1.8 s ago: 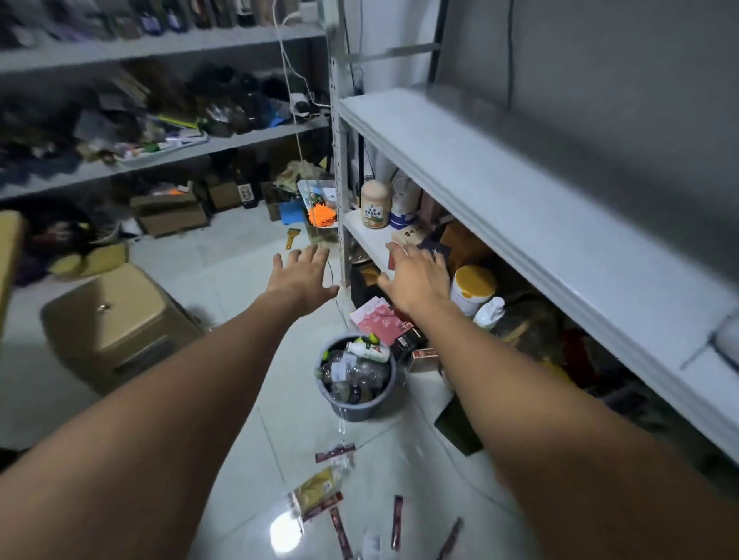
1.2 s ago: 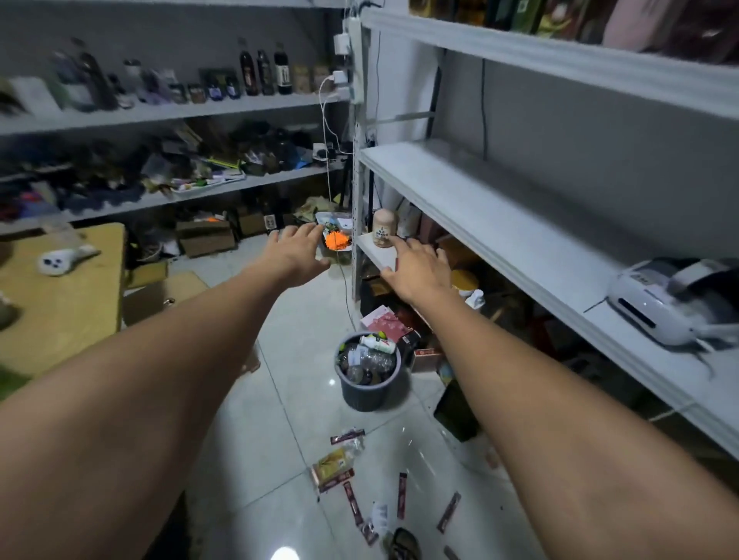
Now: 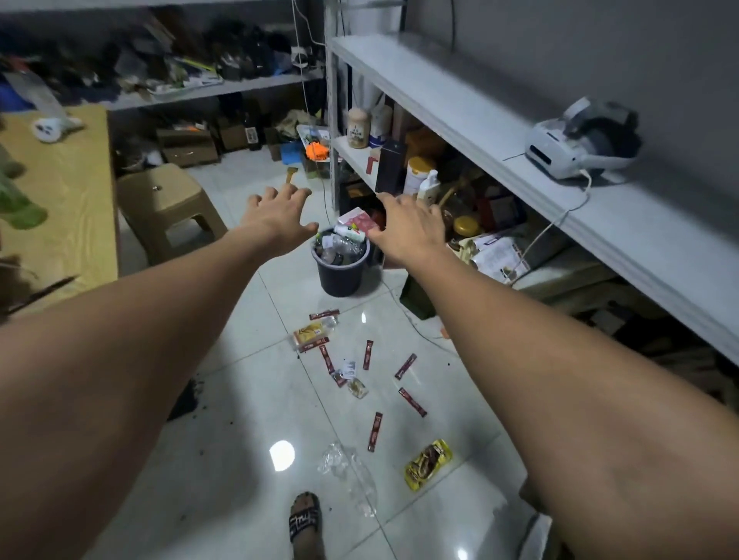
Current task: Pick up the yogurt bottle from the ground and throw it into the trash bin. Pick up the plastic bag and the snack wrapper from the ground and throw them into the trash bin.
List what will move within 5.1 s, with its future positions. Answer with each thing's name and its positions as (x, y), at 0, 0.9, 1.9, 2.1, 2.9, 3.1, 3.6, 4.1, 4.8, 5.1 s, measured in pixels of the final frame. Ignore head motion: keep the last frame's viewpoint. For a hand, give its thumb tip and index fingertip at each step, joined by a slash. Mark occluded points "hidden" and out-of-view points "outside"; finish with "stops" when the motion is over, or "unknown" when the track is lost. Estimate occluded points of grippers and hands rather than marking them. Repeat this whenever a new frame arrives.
clear plastic bag: (349, 476) (349, 476) (349, 476) (353, 479) (358, 452) (366, 448) (367, 445) (368, 448) (363, 413) (356, 396)
yellow snack wrapper: (427, 463) (427, 463) (427, 463) (427, 463) (427, 463) (427, 463) (433, 458) (419, 470) (426, 433) (437, 392)
left hand: (318, 221)/(306, 187) (340, 377)/(334, 346) (357, 496)/(365, 461) (347, 490)/(361, 464) (364, 440)/(364, 428) (372, 436)/(371, 424) (372, 434)/(372, 426) (374, 437)/(375, 429) (355, 418)/(362, 407) (355, 382)/(364, 369)
right hand: (371, 223)/(383, 188) (387, 372)/(396, 341) (392, 450)/(397, 432) (391, 447)/(397, 430) (402, 455)/(409, 442) (404, 454)/(412, 442) (411, 467)/(422, 454) (403, 474)/(420, 463) (418, 436)/(415, 427) (431, 398)/(426, 387)

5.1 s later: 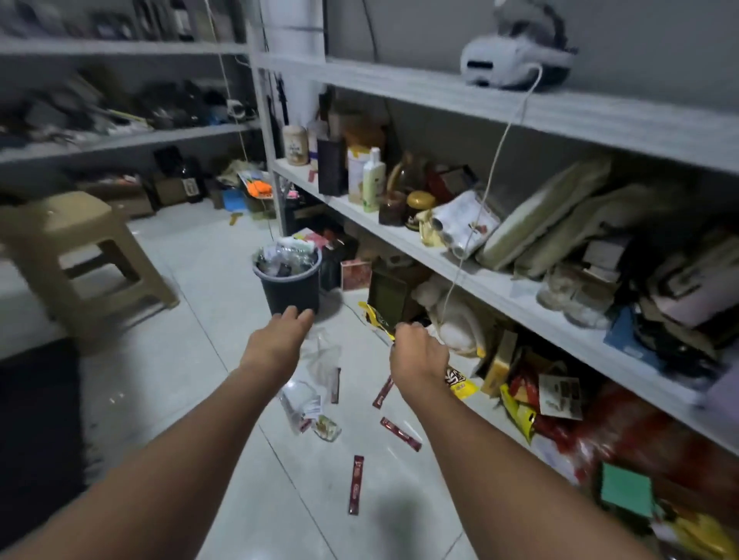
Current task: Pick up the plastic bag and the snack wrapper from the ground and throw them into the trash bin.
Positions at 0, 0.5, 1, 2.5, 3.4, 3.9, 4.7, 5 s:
clear plastic bag: (303, 379) outside outside (188, 71) (287, 247) (284, 248) (274, 246) (274, 246)
yellow snack wrapper: (421, 352) outside outside (283, 51) (315, 222) (311, 225) (286, 234) (288, 238)
left hand: (293, 338)/(306, 319) outside outside (188, 48)/(194, 50) (282, 238)/(282, 236) (290, 233)/(288, 243) (252, 221)/(256, 223) (254, 218)/(258, 220)
right hand: (411, 342)/(401, 334) outside outside (257, 44)/(270, 45) (301, 218)/(308, 213) (298, 224)/(306, 218) (269, 235)/(279, 227) (275, 232)/(279, 231)

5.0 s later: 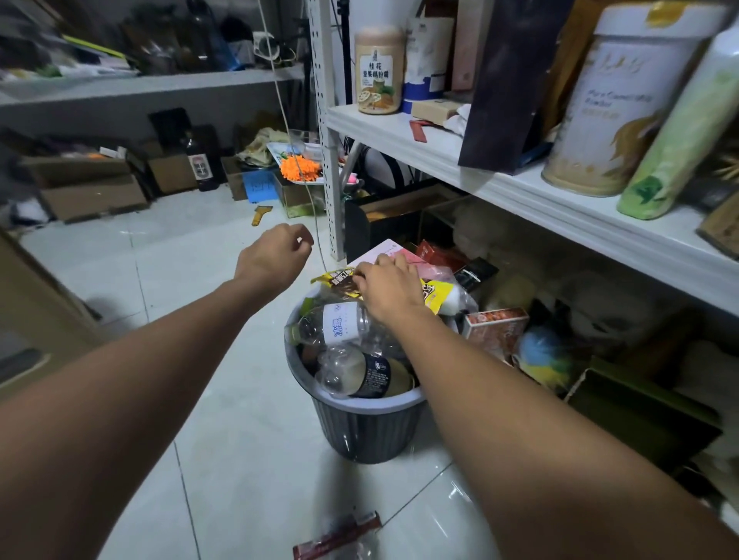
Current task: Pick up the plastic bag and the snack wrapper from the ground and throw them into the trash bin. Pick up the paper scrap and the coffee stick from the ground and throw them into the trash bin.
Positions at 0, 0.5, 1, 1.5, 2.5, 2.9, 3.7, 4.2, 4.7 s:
left hand: (300, 236)/(310, 239) (279, 251)/(290, 248) (229, 328)/(240, 313) (210, 399)/(217, 382) outside outside outside outside outside
right hand: (354, 271)/(359, 265) (359, 258)/(359, 248) (332, 287)/(324, 269) (338, 301)/(334, 278) (610, 559)/(602, 514) outside/(660, 554) outside outside outside

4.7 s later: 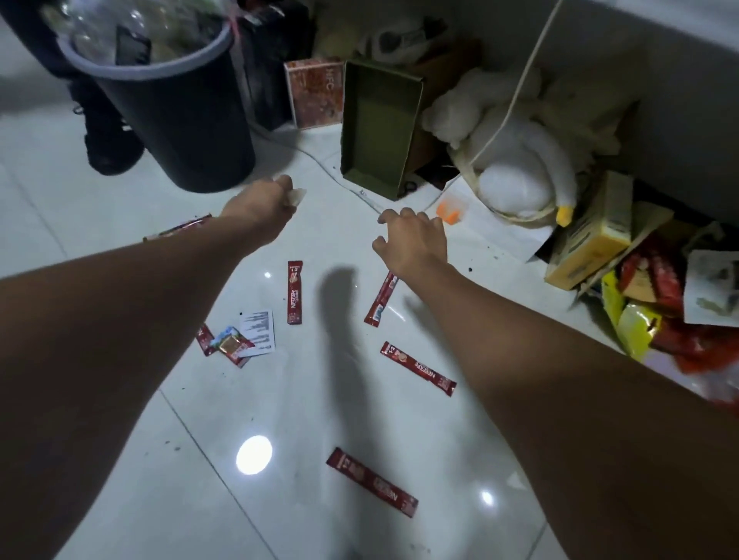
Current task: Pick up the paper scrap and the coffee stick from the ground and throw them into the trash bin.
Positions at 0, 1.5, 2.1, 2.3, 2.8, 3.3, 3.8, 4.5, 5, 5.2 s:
small pale printed paper scrap: (294, 197) (316, 252) (233, 80) (143, 52) hidden hidden hidden outside hidden hidden
red coffee stick: (418, 368) (419, 369) (377, 120) (300, 22) hidden hidden hidden hidden outside outside
left hand: (294, 199)/(283, 196) (315, 248)/(302, 251) (241, 87)/(220, 93) (156, 66)/(135, 63) unknown
right hand: (382, 231)/(384, 214) (403, 363)/(404, 347) (374, 125)/(386, 130) (303, 40)/(321, 49) unknown

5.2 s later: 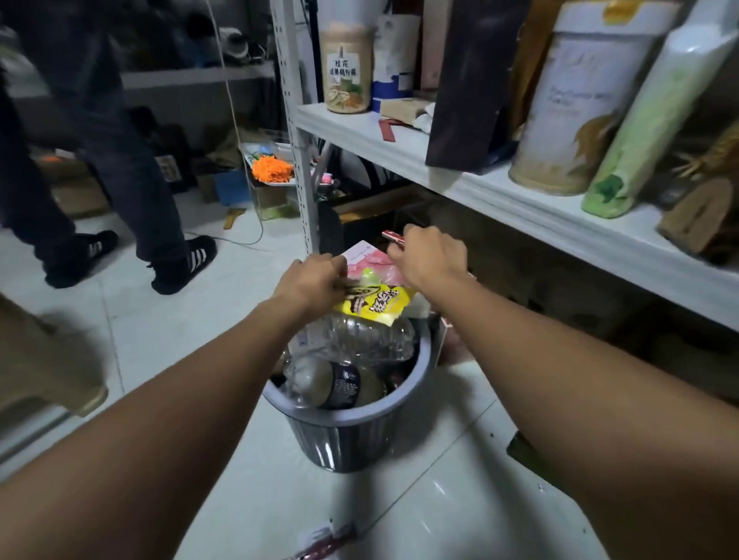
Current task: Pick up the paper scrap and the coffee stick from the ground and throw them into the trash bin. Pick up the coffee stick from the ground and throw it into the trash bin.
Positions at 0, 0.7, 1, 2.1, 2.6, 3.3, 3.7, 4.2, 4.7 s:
red coffee stick: (400, 240) (347, 263) (346, 286) (372, 293) stops
left hand: (346, 279)/(342, 271) (293, 250)/(297, 245) (278, 251)/(278, 238) outside unknown
right hand: (394, 240)/(408, 242) (339, 269)/(355, 257) (330, 297)/(354, 284) outside unknown

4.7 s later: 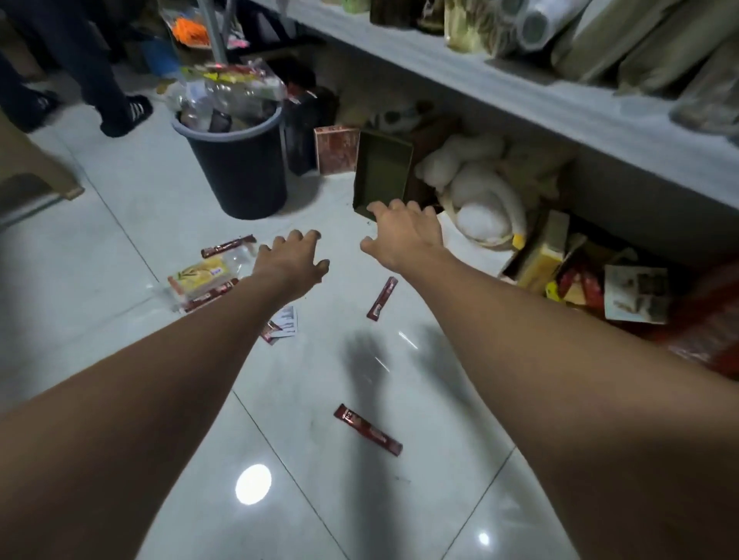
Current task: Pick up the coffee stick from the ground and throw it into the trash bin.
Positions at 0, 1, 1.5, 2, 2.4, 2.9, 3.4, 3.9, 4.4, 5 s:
red coffee stick: (368, 430) (376, 430) (339, 329) (348, 293) (345, 266) (342, 275) (340, 271) (327, 170) hidden hidden
red coffee stick: (382, 298) (382, 298) (382, 298) (382, 298) (382, 298) (383, 289) (379, 295) (375, 217) outside hidden
left hand: (326, 258)/(313, 232) (362, 431)/(370, 406) (324, 328)/(316, 326) (325, 293)/(321, 292) (328, 268)/(319, 275) (323, 279)/(320, 286) (323, 273)/(317, 281) (305, 184)/(294, 195) outside unknown
right hand: (363, 234)/(373, 204) (380, 315)/(385, 293) (381, 308)/(387, 289) (404, 289)/(412, 273) (380, 296)/(387, 282) (379, 304)/(371, 289) (384, 298)/(388, 291) (386, 216)/(392, 216) outside unknown

